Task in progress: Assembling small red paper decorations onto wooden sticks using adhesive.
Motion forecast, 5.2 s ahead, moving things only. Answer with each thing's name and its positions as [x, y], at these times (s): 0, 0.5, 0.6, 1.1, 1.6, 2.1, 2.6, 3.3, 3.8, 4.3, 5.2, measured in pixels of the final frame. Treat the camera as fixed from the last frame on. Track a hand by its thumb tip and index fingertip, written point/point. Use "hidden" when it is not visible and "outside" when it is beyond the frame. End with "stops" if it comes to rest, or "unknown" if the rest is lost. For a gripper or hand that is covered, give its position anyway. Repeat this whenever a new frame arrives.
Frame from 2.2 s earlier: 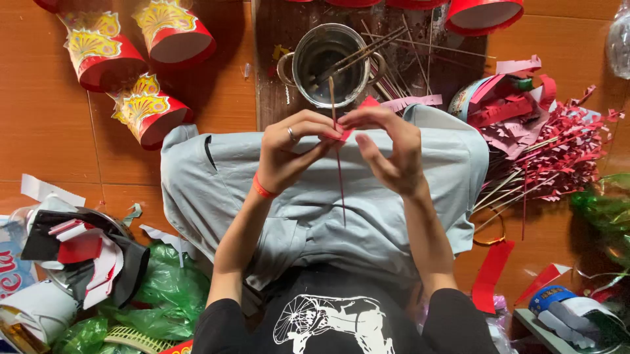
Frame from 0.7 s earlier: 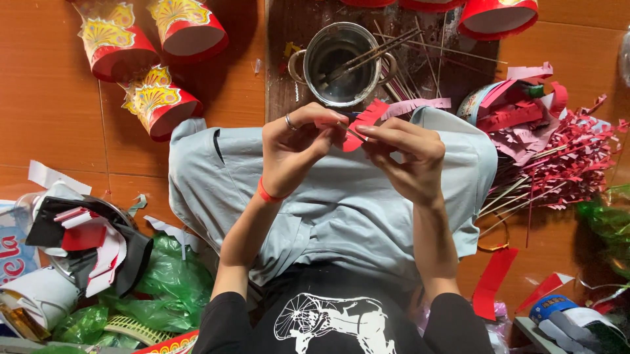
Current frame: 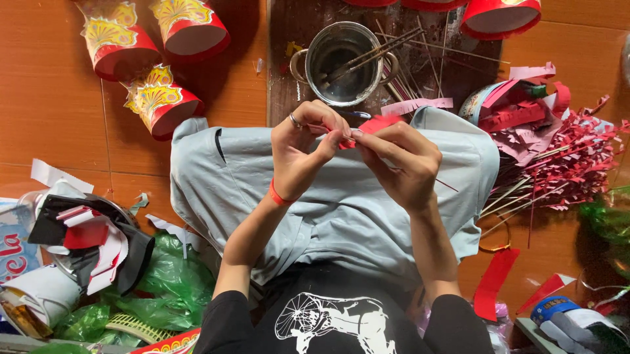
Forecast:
thin stick with red fringed paper: [356, 136] [356, 137] [358, 136] [362, 136] [362, 131] [359, 134] [353, 126] [354, 124] [353, 124] [351, 126] [348, 121]
left hand: [340, 131]/[334, 129] [342, 133]/[344, 125] [342, 132]/[344, 124] [344, 128]/[347, 124] [342, 128]/[344, 122] [350, 134]/[350, 123] [347, 132]/[348, 127] [343, 133]/[345, 125] [342, 128]/[346, 122] [347, 136]/[343, 130] [343, 130]/[345, 122]
right hand: [359, 143]/[358, 132] [368, 148]/[368, 136] [369, 147]/[369, 136] [373, 144]/[373, 132] [376, 139]/[377, 132] [376, 143]/[371, 131] [368, 143]/[362, 129] [369, 141]/[362, 129] [365, 140]/[360, 127] [368, 144]/[358, 127] [362, 140]/[357, 122]

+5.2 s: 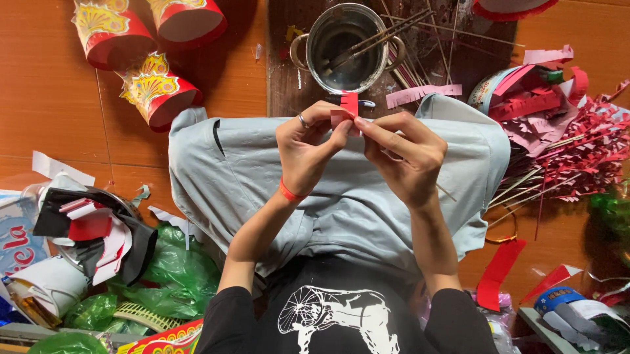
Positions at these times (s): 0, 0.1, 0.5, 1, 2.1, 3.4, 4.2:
thin stick with red fringed paper: [352, 117] [352, 116] [360, 127] [357, 118] [353, 117] [348, 117] [334, 105]
left hand: [347, 126]/[349, 117] [348, 126]/[349, 116] [342, 119]/[344, 116] [347, 122]/[347, 118] [339, 119]/[338, 117] [354, 127]/[352, 122] [335, 114]/[335, 114]
right hand: [366, 136]/[361, 118] [367, 136]/[361, 116] [362, 131]/[365, 111] [373, 127]/[370, 123] [377, 138]/[363, 135] [374, 137]/[367, 122] [371, 139]/[361, 138]

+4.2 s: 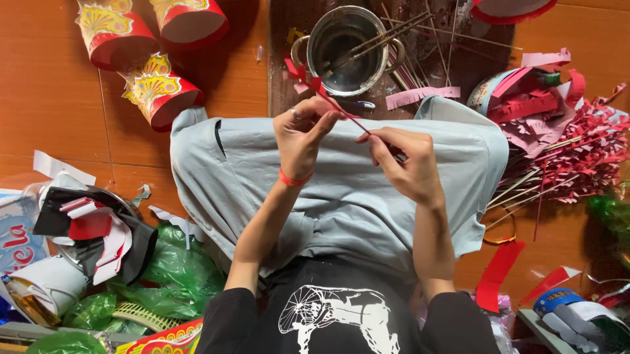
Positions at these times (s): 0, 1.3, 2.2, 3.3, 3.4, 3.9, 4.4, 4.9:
thin stick with red fringed paper: [335, 104] [334, 100] [336, 83] [323, 95] [320, 94] [331, 89] [346, 70] [345, 69]
left hand: [336, 113]/[336, 113] [346, 115]/[348, 109] [350, 111]/[355, 112] [330, 121]/[337, 119] [329, 123]/[334, 122] [354, 119]/[356, 116] [357, 107]/[361, 101] [354, 107]/[355, 91]
right hand: [372, 138]/[362, 137] [372, 127]/[369, 121] [369, 130]/[360, 124] [360, 139]/[357, 127] [360, 139]/[358, 128] [368, 133]/[369, 122] [376, 136]/[362, 139] [379, 132]/[366, 139]

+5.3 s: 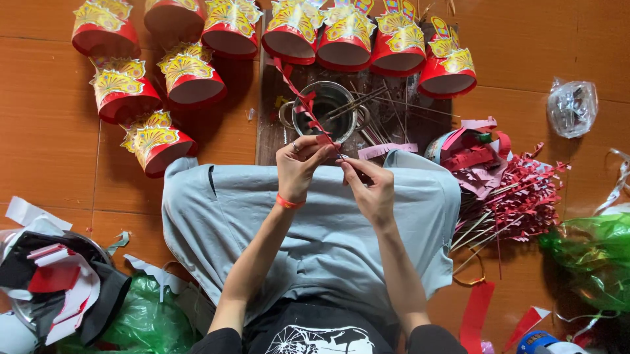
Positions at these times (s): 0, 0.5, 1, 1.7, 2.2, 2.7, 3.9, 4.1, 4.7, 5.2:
thin stick with red fringed paper: [311, 115] [312, 112] [315, 115] [290, 120] [271, 129] [253, 130] [267, 131] [266, 132] [267, 129] [268, 120]
left hand: [328, 147]/[327, 139] [329, 149]/[329, 140] [329, 151]/[330, 143] [315, 139]/[318, 139] [280, 131]/[279, 125] [257, 130]/[254, 125] [283, 132]/[282, 127] stops
right hand: [344, 165]/[340, 159] [344, 162]/[347, 154] [347, 159]/[348, 155] [338, 149]/[340, 142] [329, 155]/[325, 148] [309, 122]/[311, 122] [317, 152]/[296, 130] [313, 159]/[290, 133] [326, 140]/[322, 130] [320, 143]/[320, 132]

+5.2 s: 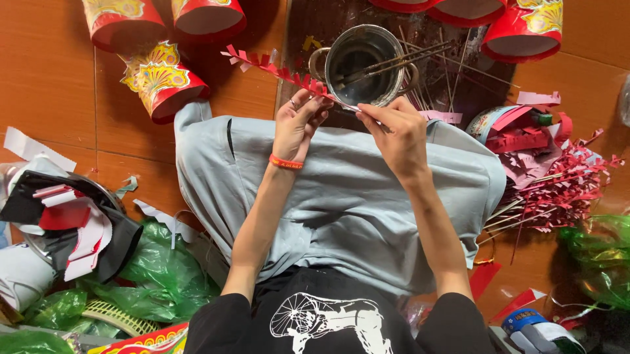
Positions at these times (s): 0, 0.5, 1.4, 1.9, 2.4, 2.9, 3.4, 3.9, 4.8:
thin stick with red fringed paper: [300, 83] [308, 72] [315, 79] [302, 86] [483, 67] [582, 192] hidden hidden hidden
left hand: [316, 100]/[319, 87] [314, 102]/[318, 80] [336, 113]/[340, 109] [325, 110]/[331, 113] [349, 129]/[359, 127] [352, 146]/[346, 144] [326, 137]/[316, 135] [305, 137]/[297, 137] [307, 144]/[299, 136]
right hand: [357, 117]/[360, 104] [359, 112]/[361, 105] [361, 126]/[354, 124] [352, 130]/[353, 122] [497, 130]/[499, 122] [555, 218]/[565, 212] [522, 149]/[522, 143] [378, 101]/[382, 93] [397, 82]/[398, 82]

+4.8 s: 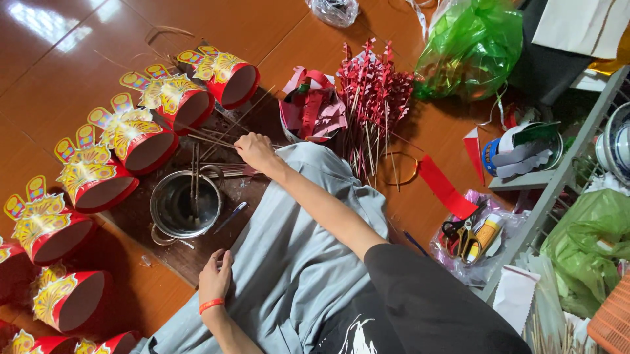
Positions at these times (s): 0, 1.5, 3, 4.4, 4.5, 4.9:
pink and red fringed paper strip: hidden hidden hidden [216, 225] [222, 228] [227, 215]
long bare wooden stick: [209, 136] [226, 162] [233, 92] [258, 97] [265, 117] [289, 118]
left hand: [228, 251]/[221, 250] [235, 247]/[229, 239] [235, 231]/[229, 224] [193, 217]/[187, 201] [192, 216]/[202, 198] [233, 226]/[233, 216]
right hand: [235, 147]/[237, 145] [271, 159]/[262, 157] [275, 112]/[272, 106] [250, 183]/[238, 197] [250, 177]/[243, 192] [252, 191]/[247, 203]

